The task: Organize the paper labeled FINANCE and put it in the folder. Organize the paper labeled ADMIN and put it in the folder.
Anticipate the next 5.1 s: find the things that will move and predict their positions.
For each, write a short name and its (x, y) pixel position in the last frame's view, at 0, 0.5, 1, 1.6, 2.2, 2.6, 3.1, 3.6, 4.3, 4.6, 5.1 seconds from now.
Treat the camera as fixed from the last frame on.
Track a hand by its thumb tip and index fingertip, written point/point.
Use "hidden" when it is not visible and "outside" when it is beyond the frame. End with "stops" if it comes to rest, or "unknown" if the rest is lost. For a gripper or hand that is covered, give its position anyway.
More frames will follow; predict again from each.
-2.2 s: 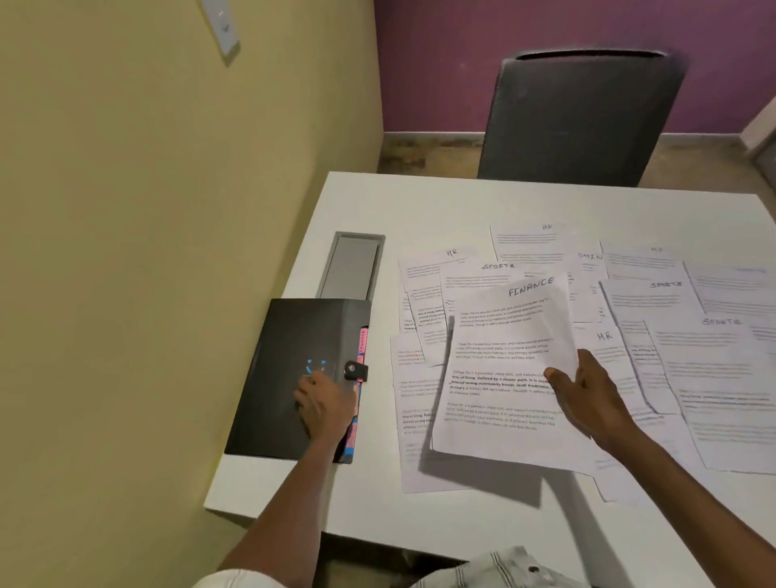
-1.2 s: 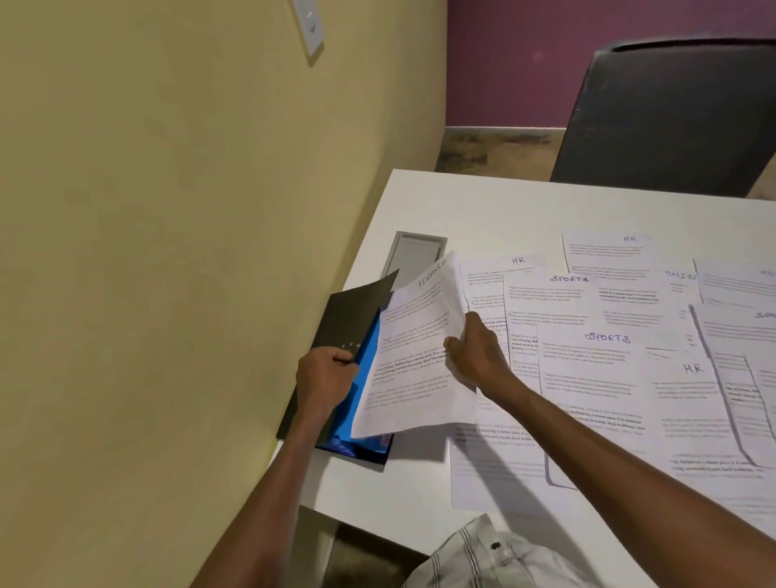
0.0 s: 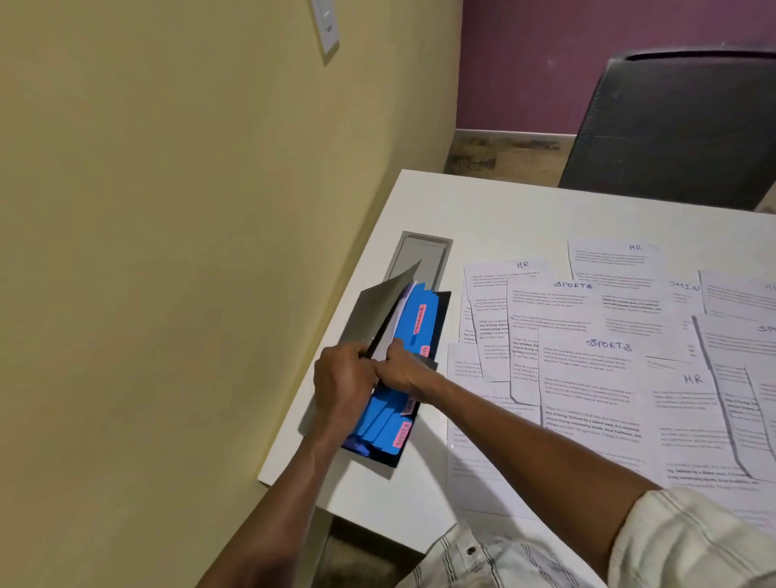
black expanding folder: (378, 358) (352, 364) stops
paper labeled ADMIN: (467, 319) (467, 319) (467, 319) (467, 319) (467, 319) (467, 319) (467, 319) (467, 319) (469, 316) (482, 296) (511, 216)
left hand: (360, 359)/(364, 355) (397, 375)/(389, 377) (410, 380)/(393, 362) (417, 362)/(422, 365) (448, 414)/(431, 377) (480, 400)/(455, 368) (510, 411)/(482, 391) (474, 361)/(459, 357) (467, 321)/(458, 317) (474, 303)/(472, 311) (478, 209)/(476, 217)
right hand: (366, 362)/(393, 344) (485, 384)/(487, 394) (559, 451)/(571, 464) (601, 471)/(602, 480) (614, 456)/(617, 465) (633, 454)/(635, 463) (660, 433)/(660, 439) (587, 388)/(572, 367) (559, 386)/(529, 358) (565, 385)/(534, 358) (573, 387)/(562, 358)

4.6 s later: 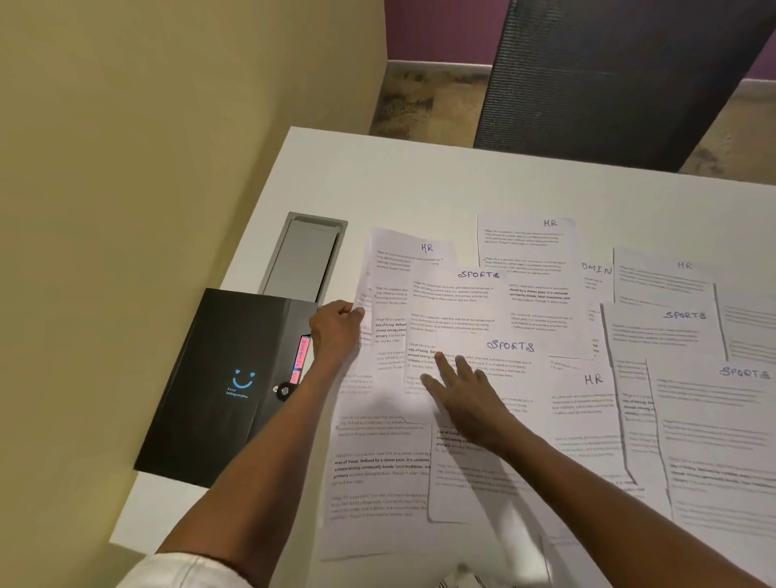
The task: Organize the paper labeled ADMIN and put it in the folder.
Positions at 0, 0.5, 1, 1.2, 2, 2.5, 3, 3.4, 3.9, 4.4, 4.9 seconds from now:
paper labeled ADMIN: (367, 303) (361, 224) (442, 324) (466, 394) (489, 350) (512, 316) (513, 308) (526, 311) (540, 328) (540, 374) hidden
paper labeled ADMIN: (594, 303) (594, 303) (594, 303) (594, 303) (594, 303) (569, 299) (611, 265) (758, 273) (741, 353) (633, 393) (567, 390)
paper labeled HR: (531, 269) (531, 269) (531, 269) (531, 269) (531, 269) (531, 269) (566, 193) (517, 253) stops
left hand: (358, 312)/(350, 327) (305, 224)/(309, 231) (375, 314)/(384, 318) (423, 377)/(405, 368) (451, 341)/(447, 324) (479, 304)/(469, 290) (477, 295)/(484, 292) (480, 303)/(489, 293) (544, 323)/(549, 305) (579, 356)/(584, 362) (524, 393)/(515, 372)
right hand: (462, 398)/(430, 369) (463, 410)/(454, 374) (553, 369)/(517, 374) (535, 419)/(549, 439) (545, 379)/(542, 384) (575, 320)/(591, 310) (640, 287)/(648, 312) outside outside (729, 375)/(728, 363) (637, 412)/(646, 384)

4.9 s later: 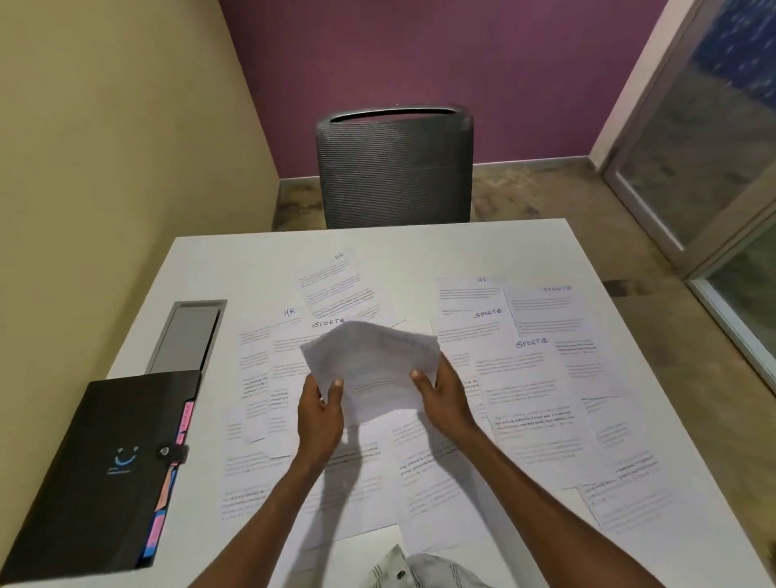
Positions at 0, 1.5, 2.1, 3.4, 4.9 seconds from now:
paper labeled ADMIN: (371, 370) (357, 383) (367, 395) (366, 388) (359, 398)
paper labeled ADMIN: hidden hidden (461, 416) (473, 381) (494, 386)
paper labeled SPORTS: (473, 346) (473, 346) (492, 343) stops
paper labeled SPORTS: (531, 410) (530, 396) (545, 395) (559, 394) (559, 394)
left hand: (337, 378)/(332, 366) (306, 371)/(309, 367) (315, 383)/(321, 377) (318, 380)/(323, 374) (313, 382)/(315, 376)
right hand: (413, 369)/(424, 352) (514, 406)/(559, 389) (502, 404)/(501, 387) (449, 423)/(462, 421) (527, 352)/(523, 346)

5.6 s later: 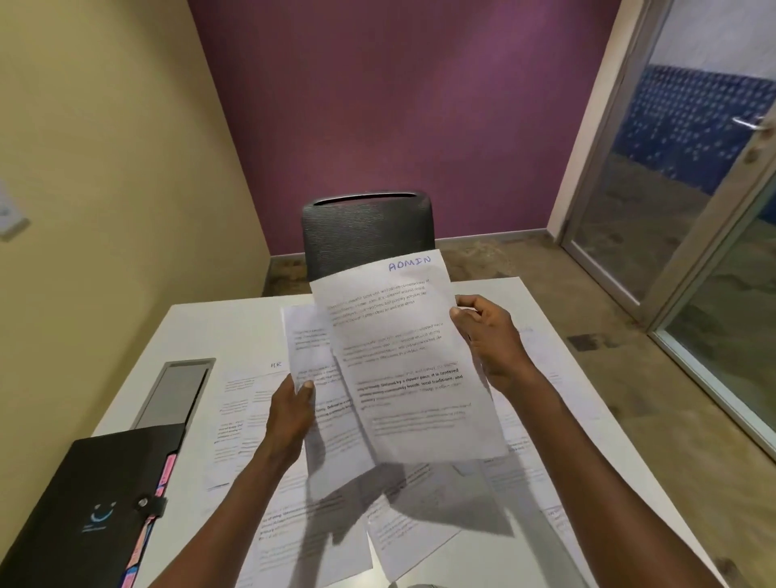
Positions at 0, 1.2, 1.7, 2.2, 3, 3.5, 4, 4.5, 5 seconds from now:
paper labeled ADMIN: (403, 358) (366, 396) (359, 391) (328, 399) (352, 396) (355, 393) (371, 391) (381, 393) (378, 392)
paper labeled SPORTS: (454, 375) (454, 375) (454, 375) (448, 367) (473, 346) (441, 361) (456, 324) stops
paper labeled SPORTS: (517, 423) (517, 423) (517, 423) (517, 423) (517, 423) (517, 423) (507, 415) (489, 425) (479, 412)
left hand: (309, 382)/(319, 374) (334, 401)/(324, 390) (331, 401)/(325, 398) (299, 397)/(296, 395) (319, 397)/(315, 394) (327, 388)/(325, 384) (343, 386)/(344, 382) (352, 385)/(352, 381) (346, 382)/(348, 389)
right hand: (454, 308)/(447, 304) (405, 383)/(411, 381) (396, 397)/(399, 387) (434, 425)/(450, 414) (483, 402)/(484, 398) (452, 402)/(463, 399) (472, 425)/(499, 416) (501, 429)/(543, 424) (502, 399)/(514, 395)

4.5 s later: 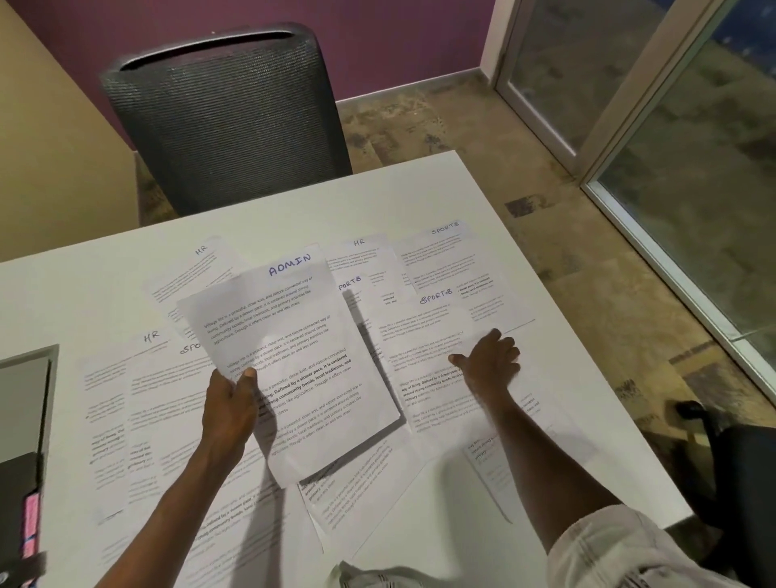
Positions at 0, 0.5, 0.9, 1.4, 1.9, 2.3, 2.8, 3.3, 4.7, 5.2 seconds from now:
paper labeled ADMIN: hidden hidden (418, 304) (418, 304) (418, 304) (418, 304) (460, 290) (483, 253) (320, 399) (367, 410)
paper labeled SPORTS: (434, 358) (422, 347) (384, 353) (358, 384) stops
paper labeled SPORTS: (458, 273) (458, 273) (458, 273) (462, 282) (473, 266) (402, 302) stops
left hand: (249, 368)/(250, 358) (239, 367)/(246, 372) (237, 364)/(244, 392) (254, 359)/(261, 389) (251, 358)/(256, 388) (253, 357)/(256, 387) (256, 359)/(262, 389) (260, 355)/(262, 366) (214, 389)/(264, 387) (311, 420)/(303, 393)
right hand: (447, 359)/(492, 344) (446, 329)/(460, 319) (399, 337)/(407, 341) (490, 323)/(535, 306) (513, 310)/(515, 315) (456, 329)/(460, 330) (470, 317)/(499, 306) (526, 269)/(526, 274) (370, 407)/(384, 364) (417, 408)/(424, 383)

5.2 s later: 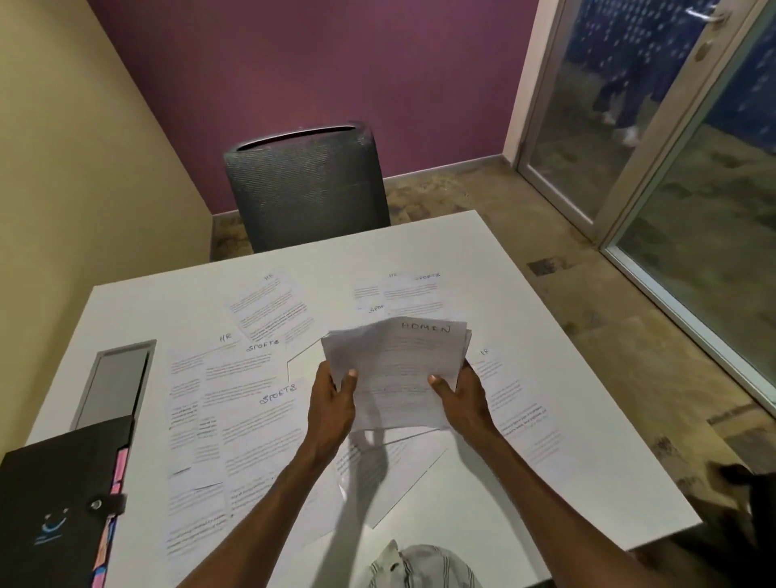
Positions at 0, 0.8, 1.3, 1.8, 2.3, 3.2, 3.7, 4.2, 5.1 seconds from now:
black expanding folder: (55, 515) (55, 515) (55, 515) (55, 515) (55, 515) (79, 521) (74, 515) (73, 517) (99, 510)
paper labeled ADMIN: (395, 373) (360, 368) (312, 412) (253, 455) (226, 469) (186, 480) (145, 469) (92, 504) (32, 507)
left hand: (355, 366)/(349, 355) (323, 373)/(329, 366) (277, 430)/(278, 412) (190, 485)/(196, 468) (83, 545)/(42, 548) (20, 538)/(9, 534) outside outside outside
right hand: (435, 377)/(441, 361) (419, 390)/(420, 381) (365, 416)/(370, 400) (265, 446)/(275, 424) (231, 465)/(248, 445) (185, 472)/(198, 457) (142, 459)/(160, 443) (70, 474)/(84, 454) outside/(15, 512)

